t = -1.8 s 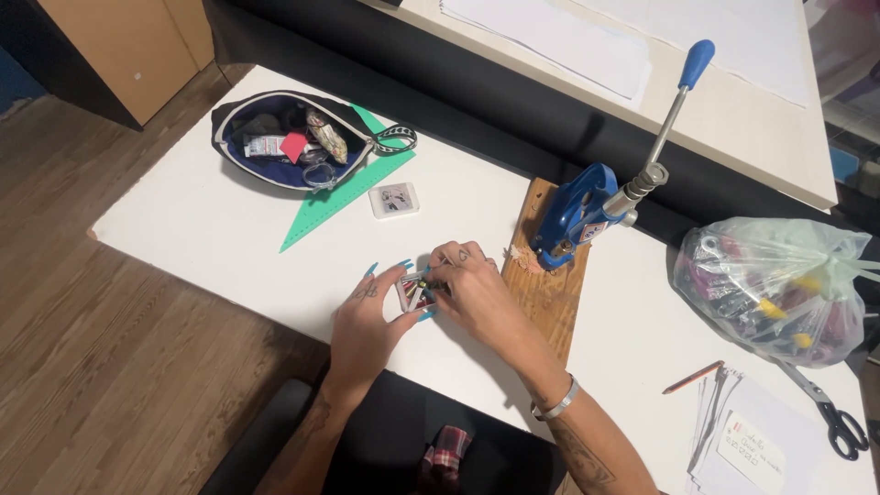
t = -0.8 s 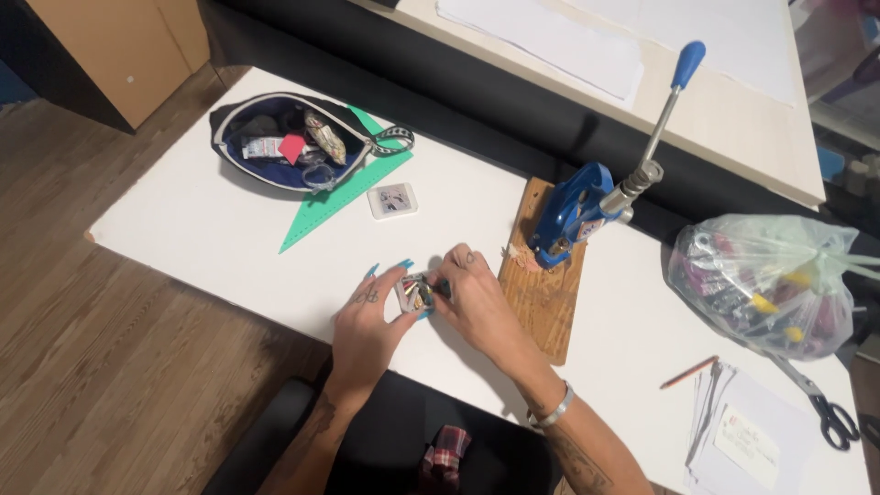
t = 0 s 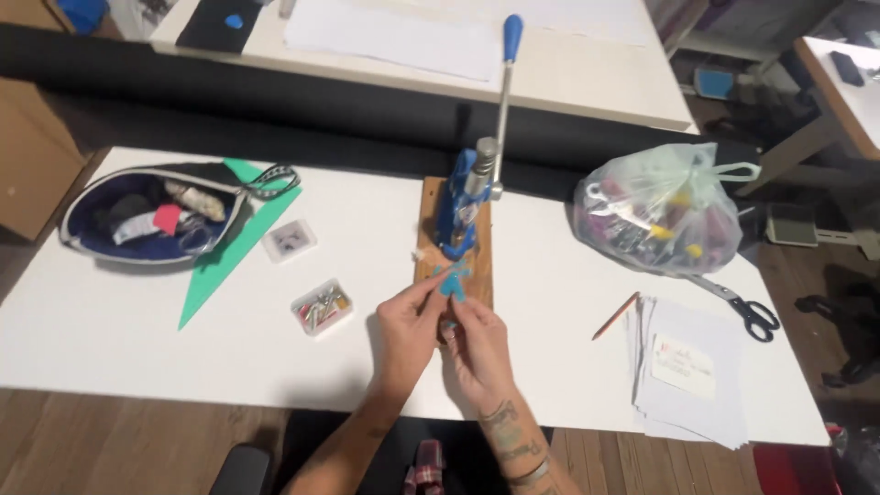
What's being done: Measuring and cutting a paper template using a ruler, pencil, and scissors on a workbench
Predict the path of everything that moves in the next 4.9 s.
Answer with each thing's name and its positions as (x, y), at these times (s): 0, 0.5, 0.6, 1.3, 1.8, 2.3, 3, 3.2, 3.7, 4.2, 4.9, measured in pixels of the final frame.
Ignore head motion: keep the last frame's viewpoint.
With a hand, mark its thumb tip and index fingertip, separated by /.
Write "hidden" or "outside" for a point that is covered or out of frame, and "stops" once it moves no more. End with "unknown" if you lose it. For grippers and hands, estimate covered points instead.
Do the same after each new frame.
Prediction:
small brass press die: (450, 292) (454, 276) (453, 275) (460, 259) (463, 243) hidden hidden hidden hidden hidden hidden
left hand: (448, 285)/(454, 273) (447, 265)/(440, 260) (443, 265)/(441, 259) (441, 248)/(453, 240) (414, 232)/(417, 210) (426, 231)/(432, 204) (435, 231)/(440, 198) (434, 239)/(441, 202) (435, 239)/(445, 214) (418, 236)/(432, 215) (417, 228)/(436, 216)
right hand: (452, 297)/(447, 302) (449, 295)/(481, 271) (449, 291)/(473, 257) (460, 262)/(469, 243) (455, 233)/(469, 216) (449, 237)/(482, 219) (447, 226)/(488, 210) (449, 231)/(492, 214) (452, 233)/(492, 204) (450, 235)/(491, 202) (458, 233)/(494, 201)

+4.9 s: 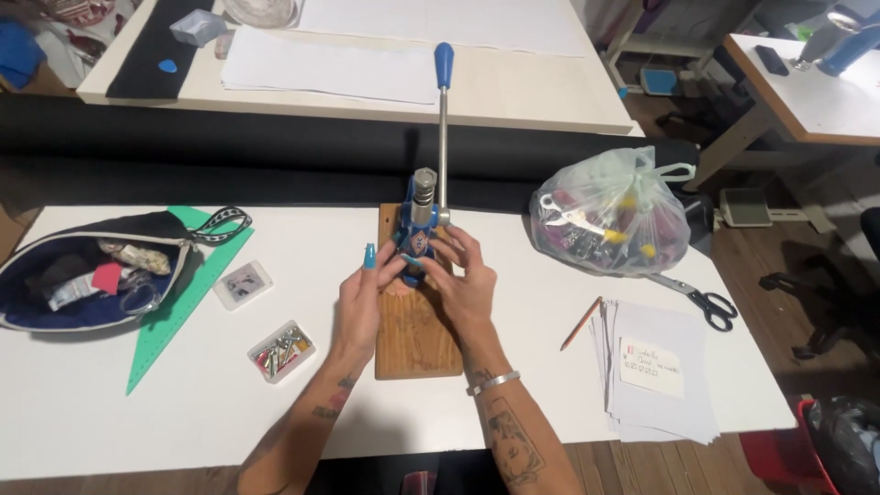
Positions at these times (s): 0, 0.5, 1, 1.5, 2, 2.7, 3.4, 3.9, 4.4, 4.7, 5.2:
small clear box of metal parts: (280, 351) (280, 351) (280, 351) (280, 351) (280, 351) (280, 351) (280, 351) (280, 351) (280, 351) (289, 314) (300, 261)
left hand: (368, 262)/(389, 246) (358, 258)/(389, 249) (363, 261)/(395, 254) (315, 247)/(330, 224) (306, 242)/(355, 230) (333, 217)/(356, 197) (329, 216)/(363, 196) (361, 227)/(389, 203) (301, 214)/(345, 188) (344, 345)/(300, 277) (289, 289)/(290, 247)
right hand: (413, 261)/(446, 226) (410, 260)/(430, 225) (402, 262)/(452, 216) (412, 271)/(484, 194) (409, 265)/(513, 197) (418, 263)/(512, 174) (421, 261)/(512, 169) (390, 285)/(466, 177) (421, 265)/(516, 170) (482, 230)/(542, 182) (494, 216)/(542, 197)

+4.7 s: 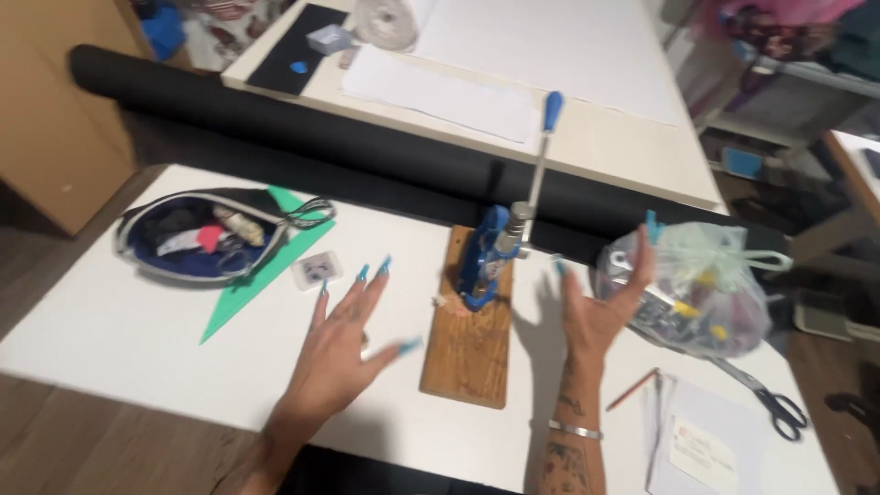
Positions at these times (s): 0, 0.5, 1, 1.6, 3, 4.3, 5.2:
green set square ruler: (257, 272) (257, 272) (257, 272) (257, 272) (257, 272) (257, 272) (269, 309)
small clear box of metal parts: (358, 301) (374, 258) (380, 233) stops
blue hand press on wooden base: (481, 275) (481, 275) (481, 275) (490, 266) (458, 260) stops
single white paper sheet: hidden hidden hidden hidden (723, 419) (545, 389) (545, 387)
handwritten note card: (703, 455) (703, 455) (703, 455) (703, 455) (783, 448) (784, 456) (784, 456)
left hand: (413, 344)/(388, 271) (371, 279)/(380, 242) (478, 442)/(490, 402) (565, 370)/(559, 324) (666, 460)/(688, 426) (366, 375)/(355, 335) (224, 440)/(220, 412)
right hand: (569, 267)/(643, 235) (589, 256)/(645, 249) outside (722, 461)/(798, 473) (704, 442)/(753, 441) (554, 453)/(565, 393) (548, 455)/(552, 404)

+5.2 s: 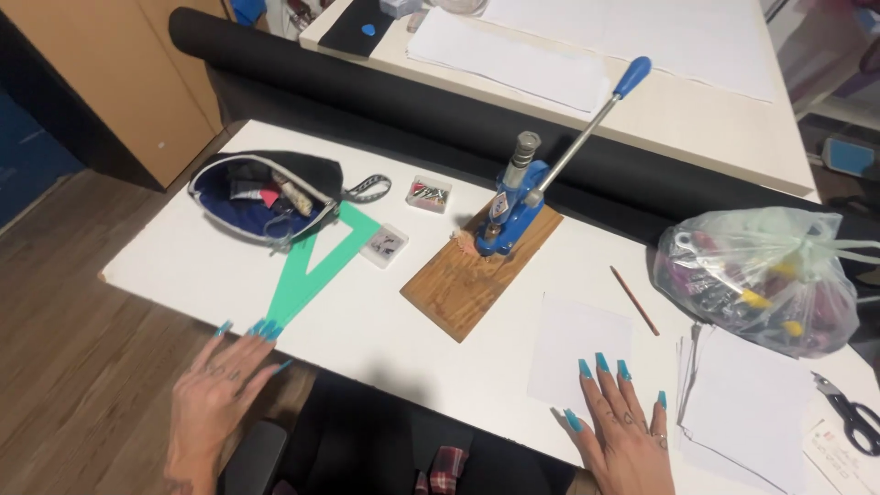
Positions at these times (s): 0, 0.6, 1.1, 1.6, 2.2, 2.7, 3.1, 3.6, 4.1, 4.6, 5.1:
green set square ruler: (319, 261) (313, 274) (455, 338) (639, 423) outside (614, 454) (622, 455) (608, 451) (615, 447) stops
single white paper sheet: (580, 353) (584, 356) (598, 365) (598, 365) (605, 362) (571, 372) (579, 365) stops
left hand: (275, 368)/(273, 342) (252, 366)/(267, 346) unknown
right hand: (577, 423)/(586, 375) (574, 422)/(587, 374) (651, 444)/(653, 408) outside/(655, 446) outside outside/(678, 454) outside/(670, 450) outside/(646, 454) outside/(655, 449) stops

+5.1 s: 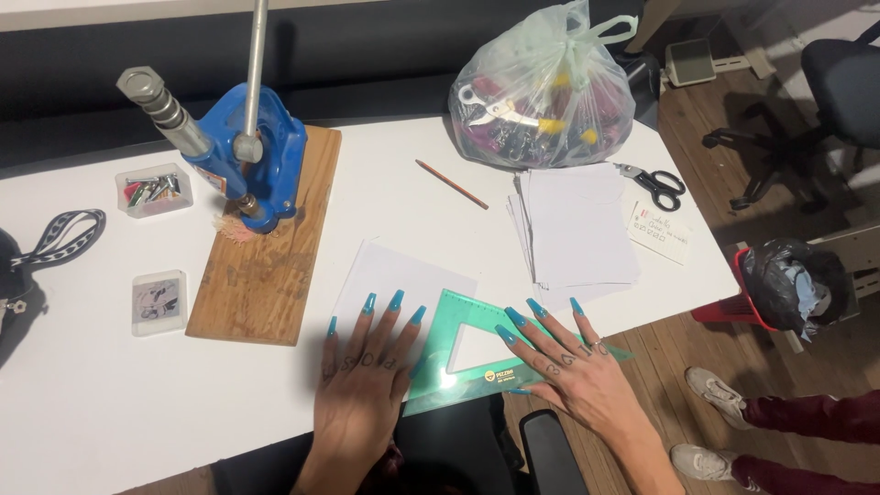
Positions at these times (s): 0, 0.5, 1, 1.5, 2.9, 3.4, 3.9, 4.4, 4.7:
right hand: (521, 385)/(509, 340) (521, 390)/(508, 345) (520, 394)/(507, 347) (518, 395)/(505, 348) (520, 398)/(506, 350) (514, 402)/(501, 351) stops

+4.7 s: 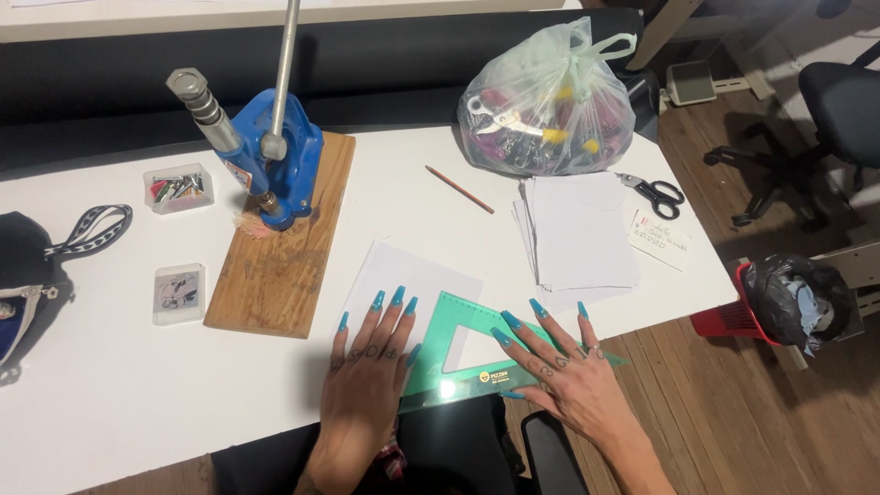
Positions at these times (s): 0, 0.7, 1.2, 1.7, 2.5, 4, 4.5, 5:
green set square ruler: (476, 351) (477, 351) (482, 356) (516, 385) (452, 386) (418, 380) stops
single white paper sheet: (410, 298) (410, 300) (413, 296) (419, 294) (412, 276) stops
left hand: (405, 356)/(409, 315) (404, 357)/(410, 315) (396, 343)/(413, 308) (427, 317)/(456, 289) outside/(402, 412) (355, 415)/(365, 387) (352, 418)/(364, 390) (349, 413)/(355, 396)
right hand: (516, 390)/(504, 342) (516, 393)/(505, 343) (521, 395)/(507, 345) (568, 389)/(536, 365) (491, 433)/(470, 367) (511, 396)/(505, 348) (511, 393)/(504, 346) (506, 395)/(497, 346)

